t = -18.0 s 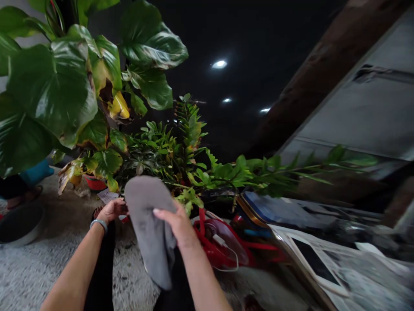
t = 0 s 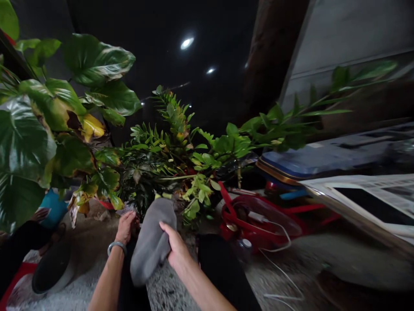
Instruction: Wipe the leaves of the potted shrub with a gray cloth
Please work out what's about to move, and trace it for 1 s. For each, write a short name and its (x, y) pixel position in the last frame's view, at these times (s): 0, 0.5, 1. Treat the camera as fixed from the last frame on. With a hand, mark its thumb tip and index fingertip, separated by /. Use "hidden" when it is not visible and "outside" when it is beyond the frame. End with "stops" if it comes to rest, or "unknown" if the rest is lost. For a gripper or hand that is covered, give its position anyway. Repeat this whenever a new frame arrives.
gray cloth: (153, 241) (151, 240) (142, 232)
right hand: (160, 221)/(161, 224) (154, 218)/(154, 220) (140, 222)/(141, 218)

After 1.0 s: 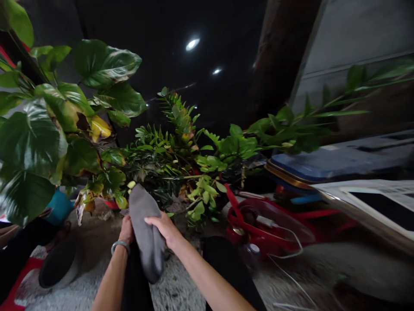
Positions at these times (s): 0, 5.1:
gray cloth: (146, 231) (162, 228)
right hand: (145, 220)/(145, 217) (166, 211)/(168, 205)

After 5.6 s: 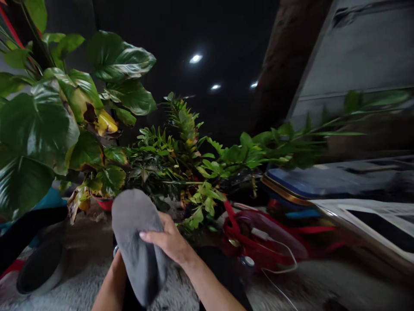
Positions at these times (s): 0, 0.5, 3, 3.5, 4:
gray cloth: (138, 244) (167, 230) (164, 272) (164, 262) (165, 249)
right hand: (141, 238)/(137, 224) (170, 213)/(171, 204) (163, 243)/(161, 236) (155, 243)/(151, 235) (161, 236)/(159, 230)

